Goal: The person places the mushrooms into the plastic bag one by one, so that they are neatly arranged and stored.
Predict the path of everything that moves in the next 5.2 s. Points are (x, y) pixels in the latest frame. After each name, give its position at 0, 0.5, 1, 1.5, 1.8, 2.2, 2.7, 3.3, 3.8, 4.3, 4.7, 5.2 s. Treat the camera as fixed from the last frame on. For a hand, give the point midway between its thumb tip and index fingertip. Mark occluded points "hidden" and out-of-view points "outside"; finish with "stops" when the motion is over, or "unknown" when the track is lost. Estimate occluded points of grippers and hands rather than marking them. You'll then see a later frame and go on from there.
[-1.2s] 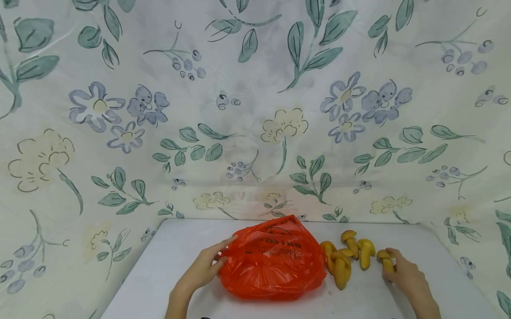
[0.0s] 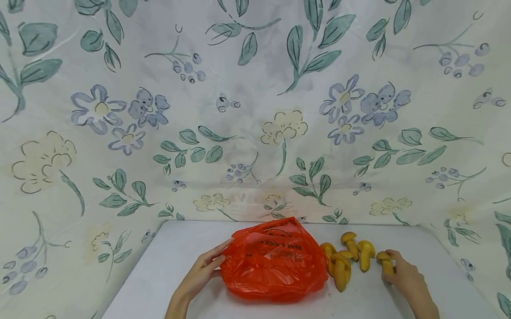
yellow mushroom: (386, 263) (386, 263) (385, 263) (385, 259) (378, 251) (366, 243) (346, 238) (324, 239) (311, 238) (299, 241) (293, 240) (276, 246)
right hand: (370, 264) (370, 264) (370, 263) (369, 258) (362, 249) (351, 242) (329, 236) (309, 238) (295, 236) (283, 239) (276, 239) (260, 245)

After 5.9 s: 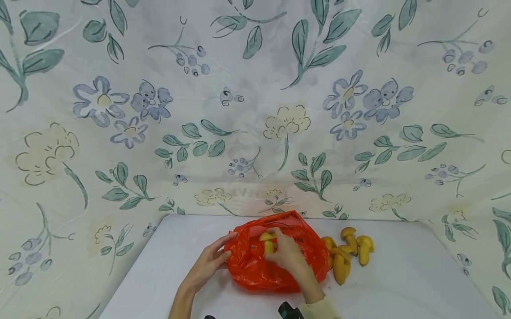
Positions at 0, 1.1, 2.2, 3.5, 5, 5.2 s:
yellow mushroom: (268, 243) (262, 249) (259, 251) (257, 254) stops
right hand: (253, 242) (248, 248) (245, 249) (248, 248) (287, 242) (292, 242)

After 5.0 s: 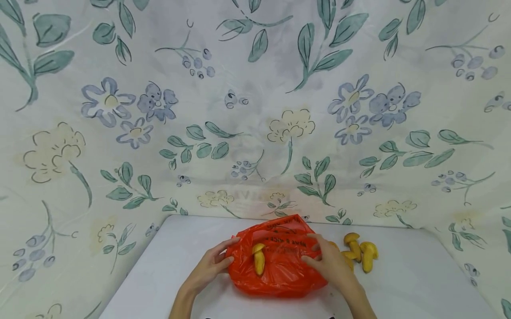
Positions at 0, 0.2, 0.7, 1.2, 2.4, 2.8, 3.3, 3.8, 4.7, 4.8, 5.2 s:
right hand: (289, 245) (294, 246) (307, 243) (325, 243) (352, 247) (354, 249) stops

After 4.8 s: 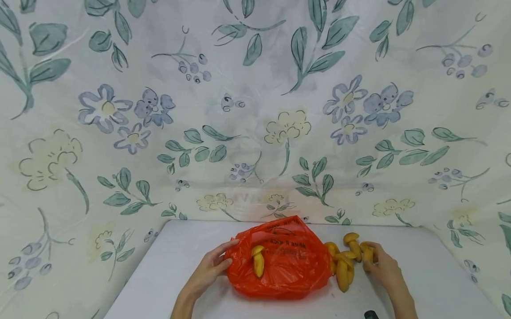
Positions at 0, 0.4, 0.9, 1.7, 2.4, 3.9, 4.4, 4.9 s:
yellow mushroom: (368, 254) (369, 255) (369, 255) (370, 255) (370, 252) (354, 246) (350, 246) (348, 245)
right hand: (352, 250) (354, 251) (355, 251) (357, 251) (357, 247) (339, 243) (334, 243) (332, 243)

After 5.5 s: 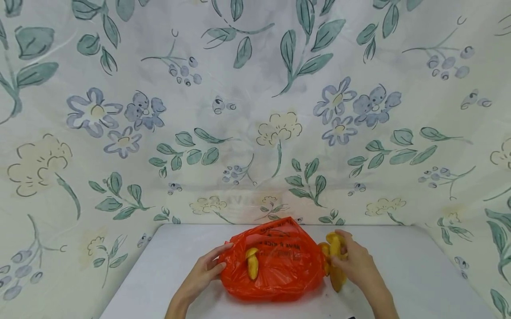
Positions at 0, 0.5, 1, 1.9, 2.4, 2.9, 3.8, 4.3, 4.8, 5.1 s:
yellow mushroom: (335, 245) (328, 247) (321, 249) (300, 246) (289, 248) (284, 254) (276, 257) (270, 258) (267, 258) (265, 259)
right hand: (320, 243) (313, 244) (305, 245) (285, 244) (275, 247) (270, 252) (261, 254) (256, 256) (253, 257) (251, 257)

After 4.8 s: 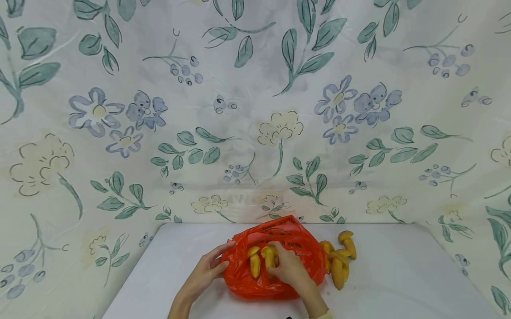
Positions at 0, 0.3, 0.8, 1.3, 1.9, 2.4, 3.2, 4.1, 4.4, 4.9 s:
right hand: (255, 255) (252, 256) (252, 256) (252, 256) (254, 256) (257, 256) (268, 254) (292, 250) (300, 250) (312, 252)

